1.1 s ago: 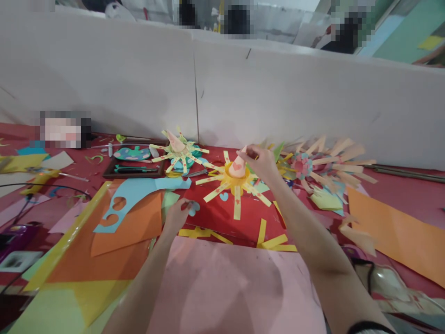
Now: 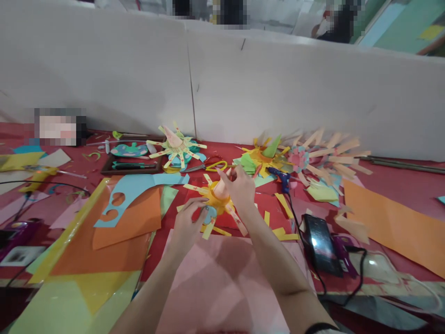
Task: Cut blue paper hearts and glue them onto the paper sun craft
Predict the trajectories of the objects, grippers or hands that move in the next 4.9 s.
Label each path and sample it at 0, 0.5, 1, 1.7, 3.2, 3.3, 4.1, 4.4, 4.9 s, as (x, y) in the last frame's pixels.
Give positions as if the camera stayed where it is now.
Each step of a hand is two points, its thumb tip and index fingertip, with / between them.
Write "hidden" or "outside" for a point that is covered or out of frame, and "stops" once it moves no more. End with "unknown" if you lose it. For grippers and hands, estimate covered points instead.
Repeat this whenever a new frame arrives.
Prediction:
yellow paper sun with pink cone: (220, 193) (214, 197) (243, 155) (221, 169) (193, 186) stops
blue glue gun: (281, 176) (281, 176) (281, 176) (281, 176) (279, 174) (279, 175) (304, 173) (278, 177) (264, 183)
larger blue paper heart: (210, 214) (207, 209) (195, 203) (197, 204) (196, 210) (200, 211) (214, 192) (218, 187) (233, 207)
left hand: (205, 206)/(208, 207) (203, 203)/(205, 205) (189, 200)/(191, 200) (192, 201)/(195, 201) (193, 205)/(194, 203) (196, 207)/(196, 204) (207, 196)/(203, 193) (215, 190)/(210, 188) (226, 208)/(227, 209)
right hand: (219, 170)/(227, 177) (213, 197)/(212, 190) (246, 149)/(253, 154) (220, 158)/(228, 162) (277, 180)/(283, 180) (278, 184)/(284, 181) (293, 181)/(296, 184) (270, 184)/(273, 188) (256, 190)/(262, 195)

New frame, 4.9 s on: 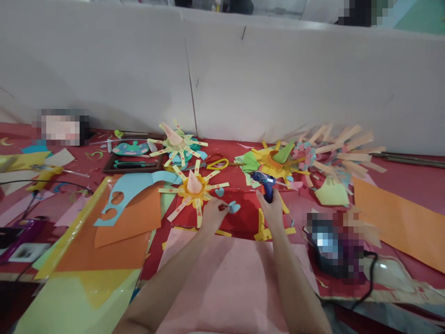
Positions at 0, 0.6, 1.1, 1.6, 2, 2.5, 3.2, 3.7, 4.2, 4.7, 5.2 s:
blue glue gun: (265, 183) (266, 183) (266, 183) (271, 183) (261, 186) (257, 188) (257, 187) (257, 188) (257, 187) (260, 186) (262, 185)
small blue paper heart: (220, 192) (220, 192) (223, 190) (228, 186) (232, 197) (230, 197) (229, 196) (228, 196) (228, 196) (230, 196) (205, 190)
left hand: (227, 208)/(228, 209) (216, 196)/(216, 192) (217, 195)/(216, 189) (216, 187)/(218, 185) (221, 193)/(226, 190) (221, 193)/(225, 189) (221, 193)/(226, 189) (222, 194)/(226, 190) (222, 193)/(226, 190) (223, 193)/(227, 190) (203, 188)/(205, 190)
right hand: (257, 190)/(264, 195) (257, 192)/(265, 192) (257, 191)/(265, 190) (262, 192)/(270, 189) (257, 195)/(263, 188) (256, 197)/(258, 187) (256, 196)/(262, 185) (257, 196)/(260, 186) (258, 197)/(260, 187) (258, 195)/(264, 186) (258, 193)/(265, 187)

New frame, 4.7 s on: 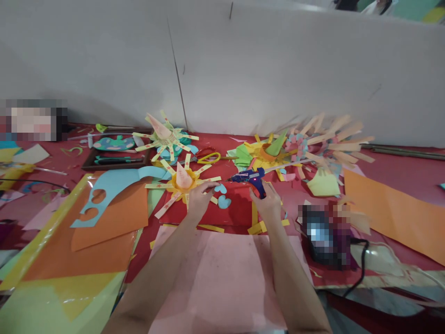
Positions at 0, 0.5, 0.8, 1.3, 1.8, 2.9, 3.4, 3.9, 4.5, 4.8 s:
blue glue gun: (252, 178) (255, 178) (254, 178) (254, 178) (253, 179) (240, 190) stops
small blue paper heart: (220, 188) (194, 182) (177, 167) (181, 165) (181, 163) (179, 165) (179, 167) (180, 167) (183, 166) (184, 165)
left hand: (215, 187)/(218, 185) (192, 182)/(195, 184) (172, 167)/(171, 168) (177, 164)/(172, 167) (176, 163)/(171, 165) (163, 163)/(163, 151) (173, 165)/(174, 164) (174, 163)/(177, 163) (177, 170)/(177, 169) (177, 169)/(178, 169)
right hand: (252, 188)/(257, 179) (251, 186)/(259, 180) (251, 187)/(258, 180) (250, 187)/(257, 181) (249, 188)/(256, 181) (209, 166)/(210, 169) (183, 165)/(186, 163) (182, 163)/(186, 164) (183, 170)/(184, 169) (183, 170)/(184, 169)

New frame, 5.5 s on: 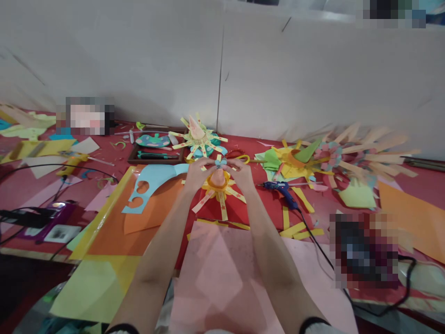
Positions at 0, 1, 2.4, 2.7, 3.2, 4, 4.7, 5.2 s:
yellow paper sun with pink cone: (218, 179) (217, 174) (247, 143) stops
yellow paper sun with green cone: (306, 155) (306, 155) (306, 155) (309, 147) (311, 140) (244, 162) (235, 172) (239, 185)
blue glue gun: (282, 189) (275, 180) (282, 183) (287, 181) (285, 182) (280, 189) (307, 190) (315, 193)
small blue paper heart: (221, 162) (217, 156) (259, 122) stops
left hand: (217, 165)/(216, 165) (220, 164)/(216, 163) (283, 129)/(281, 118) (310, 148)/(308, 138) (314, 135)/(315, 126) (251, 157)/(247, 143) (242, 167)/(240, 156) (246, 183)/(248, 167)
right hand: (222, 165)/(222, 163) (264, 175)/(265, 168) (296, 185)/(291, 189) (294, 185)/(288, 188) (292, 185)/(288, 187) (274, 194)/(287, 189) (300, 191)/(309, 189) (264, 192)/(261, 193)

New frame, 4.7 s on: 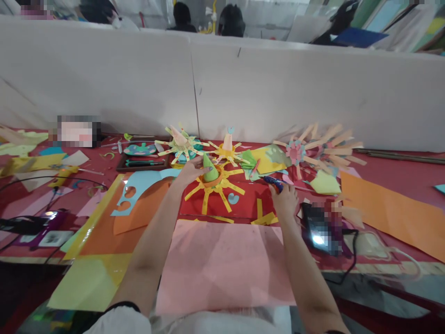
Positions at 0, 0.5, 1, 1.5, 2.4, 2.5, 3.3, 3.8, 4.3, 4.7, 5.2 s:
yellow paper sun with green cone: (210, 173) (215, 184) (214, 184) (214, 184) (212, 179) (213, 178) (221, 170) (220, 180) stops
larger blue paper heart: (234, 199) (234, 199) (234, 199) (234, 198) (252, 188) (252, 187) (256, 185) (264, 181) (255, 182) (226, 170) (225, 170)
blue paper sheet with cutouts: (140, 184) (140, 184) (140, 184) (144, 183) (167, 184) stops
left hand: (214, 168)/(214, 159) (219, 181)/(222, 168) (216, 176)/(213, 171) (219, 177)/(218, 163) (198, 167)/(208, 167) unknown
right hand: (271, 186)/(279, 184) (238, 188)/(237, 190) (239, 190)/(237, 188) (234, 200)/(235, 195) (254, 190)/(255, 188) (254, 190)/(255, 188) (255, 189)/(258, 188) (264, 186)/(267, 184) (258, 183)/(259, 179) (234, 168)/(233, 162) (239, 167)/(238, 163)

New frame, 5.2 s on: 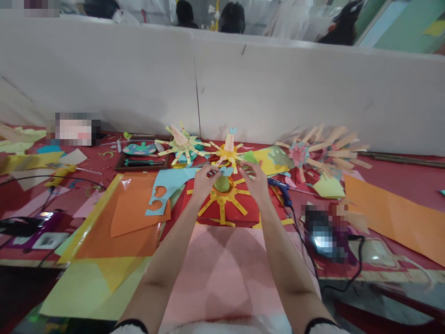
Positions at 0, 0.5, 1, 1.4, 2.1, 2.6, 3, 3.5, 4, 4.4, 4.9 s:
blue glue gun: (281, 188) (280, 186) (293, 174) (261, 179) (258, 182) (258, 181) (261, 180) (279, 182) stops
larger blue paper heart: (227, 172) (227, 171) (228, 190) (229, 193) (231, 195) (232, 196) (233, 197) (230, 190) (226, 184) (223, 174) (223, 171)
left hand: (219, 172)/(219, 173) (221, 173)/(220, 174) (220, 187)/(223, 187) (221, 191)/(226, 189) (222, 193)/(228, 190) (224, 194)/(229, 191) (226, 194)/(231, 193) (224, 188)/(224, 190) (220, 179)/(221, 182) (219, 174)/(219, 177) (218, 170)/(218, 170)
right hand: (242, 169)/(241, 166) (275, 191)/(287, 192) (284, 180)/(293, 179) (258, 187)/(266, 180) (258, 189)/(262, 181) (260, 189)/(263, 182) (261, 187)/(267, 180) (276, 184)/(288, 184) (234, 183)/(232, 183) (232, 172)/(232, 175) (228, 168)/(231, 171)

